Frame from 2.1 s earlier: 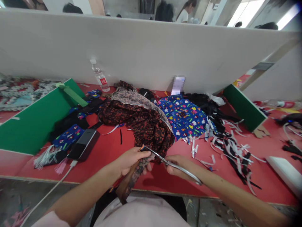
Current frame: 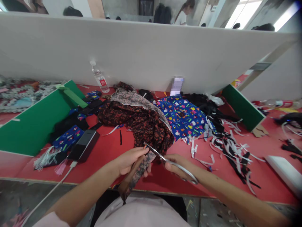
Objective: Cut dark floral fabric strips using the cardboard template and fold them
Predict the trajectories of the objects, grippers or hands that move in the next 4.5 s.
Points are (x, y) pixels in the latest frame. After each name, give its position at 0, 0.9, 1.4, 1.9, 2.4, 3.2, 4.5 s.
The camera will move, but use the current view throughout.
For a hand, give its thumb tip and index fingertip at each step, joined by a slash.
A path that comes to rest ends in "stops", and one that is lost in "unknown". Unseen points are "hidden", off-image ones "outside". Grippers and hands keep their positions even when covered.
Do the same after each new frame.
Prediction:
metal scissors: (166, 160) (165, 161) (165, 162) (164, 162) (164, 146) (162, 134) (163, 131)
brown cardboard template: (127, 178) (127, 177) (125, 178) (124, 179) (130, 171) (141, 149) (146, 139)
large dark floral fabric: (139, 120) (137, 120) (137, 121) (137, 122) (129, 117) stops
dark floral strip with rainbow edge: hidden hidden hidden hidden (138, 166) (140, 143) (144, 133)
left hand: (150, 148)/(151, 159) (149, 149)/(151, 162) (149, 151)/(150, 164) (149, 153)/(149, 167) (143, 140)/(148, 151) (130, 125)/(139, 126) (142, 130)/(143, 123)
right hand: (165, 165)/(165, 169) (164, 166)/(164, 170) (164, 167)/(164, 171) (162, 170)/(166, 171) (159, 153)/(159, 153) (157, 140)/(156, 134) (153, 139)/(154, 134)

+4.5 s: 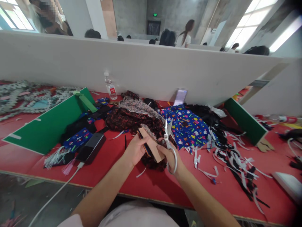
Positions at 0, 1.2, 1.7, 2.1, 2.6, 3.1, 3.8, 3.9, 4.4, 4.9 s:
metal scissors: (168, 138) (160, 136) (161, 137) (171, 136) (169, 138) (176, 135) (172, 130) (174, 130) (164, 136) (174, 134)
brown cardboard template: (151, 144) (128, 142) (130, 137) (109, 141) (130, 140) (126, 147) (121, 159) (116, 162) (146, 148) (134, 128)
large dark floral fabric: (139, 119) (139, 119) (139, 119) (139, 119) (139, 119) (147, 124) (147, 128) (147, 129) (144, 124) (144, 129)
dark floral strip with rainbow edge: (152, 137) (147, 147) (145, 142) (125, 159) stops
left hand: (148, 136)/(148, 129) (126, 129)/(129, 128) (124, 126)/(130, 123) (117, 125)/(116, 126) (137, 128)/(136, 129) unknown
right hand: (158, 145)/(159, 141) (152, 139)/(152, 136) (156, 139)/(155, 135) (165, 140)/(164, 139) (168, 141)/(169, 137) (174, 138)/(177, 138) (175, 134)/(176, 132) (177, 133)/(178, 131) (165, 140)/(166, 137) (173, 140)/(175, 132)

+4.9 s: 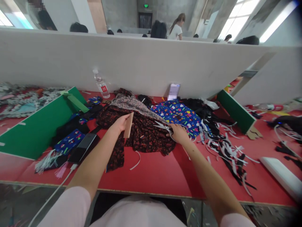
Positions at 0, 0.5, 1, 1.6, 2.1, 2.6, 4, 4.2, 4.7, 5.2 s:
brown cardboard template: (128, 125) (123, 146) (112, 155) (125, 149) (150, 138) (159, 135) (163, 131) (163, 131) (160, 132) (158, 135)
left hand: (131, 115)/(134, 116) (135, 133)/(134, 135) (124, 138)/(124, 141) (126, 135)/(131, 135) (138, 130)/(139, 128) (128, 124)/(129, 125) (140, 154)/(133, 141) (136, 153)/(123, 143) (142, 161)/(134, 148) (140, 174)/(134, 160)
right hand: (168, 134)/(169, 126) (160, 140)/(159, 137) (167, 161)/(168, 161) (152, 136)/(153, 130) (150, 136)/(150, 140) (160, 132)/(156, 131) (164, 130)/(159, 129) (164, 129)/(160, 128) (162, 131)/(158, 130) (159, 133)/(158, 134)

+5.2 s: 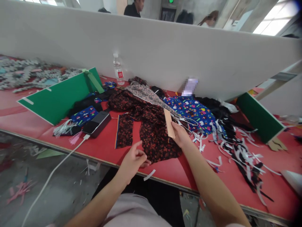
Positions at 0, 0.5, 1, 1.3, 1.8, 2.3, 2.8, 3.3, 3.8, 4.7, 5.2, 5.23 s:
brown cardboard template: (169, 124) (155, 143) (152, 143) (152, 145) (151, 144) (151, 144) (149, 144) stops
left hand: (147, 155)/(142, 143) (150, 164)/(153, 158) (147, 162)/(151, 160) (148, 162)/(150, 159) (148, 163)/(153, 156) (148, 164)/(152, 157) (137, 164)/(143, 160) (135, 161)/(139, 154) (139, 157)/(144, 151) (136, 164)/(144, 158) stops
right hand: (171, 122)/(169, 123) (156, 142)/(158, 144) (153, 141)/(156, 144) (152, 143)/(158, 147) (154, 142)/(161, 146) (156, 143)/(161, 146) (153, 159)/(153, 160) (150, 160)/(150, 161) (152, 156)/(153, 155) (149, 159)/(152, 158) (152, 165)/(150, 159) (153, 164)/(150, 160)

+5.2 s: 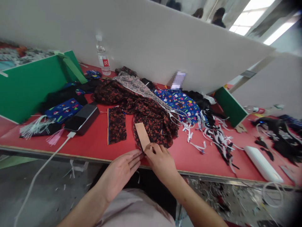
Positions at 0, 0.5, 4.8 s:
left hand: (133, 156)/(140, 150) (132, 168)/(141, 161) unknown
right hand: (150, 155)/(146, 151) (150, 154)/(146, 149) (172, 92)/(174, 86)

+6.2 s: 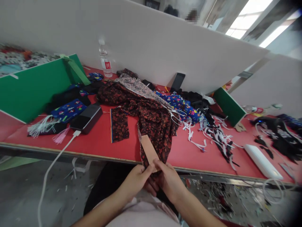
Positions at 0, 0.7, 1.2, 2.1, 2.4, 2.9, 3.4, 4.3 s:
brown cardboard template: (151, 153) (156, 155) (152, 154) (145, 152) (145, 152) (145, 154) (145, 153) (144, 150)
left hand: (154, 163)/(157, 181) (153, 149)/(160, 156) (154, 150)/(156, 151) (146, 148)/(150, 147) (145, 148)/(149, 148) (146, 150)/(154, 150) (148, 152)/(152, 149) (147, 148)/(148, 145)
right hand: (155, 159)/(154, 165) (161, 160)/(156, 159) (161, 160)/(156, 168) (163, 140)/(167, 125) (171, 145)/(174, 132) (158, 171)/(146, 164) (163, 165)/(152, 157) (139, 121)/(138, 115)

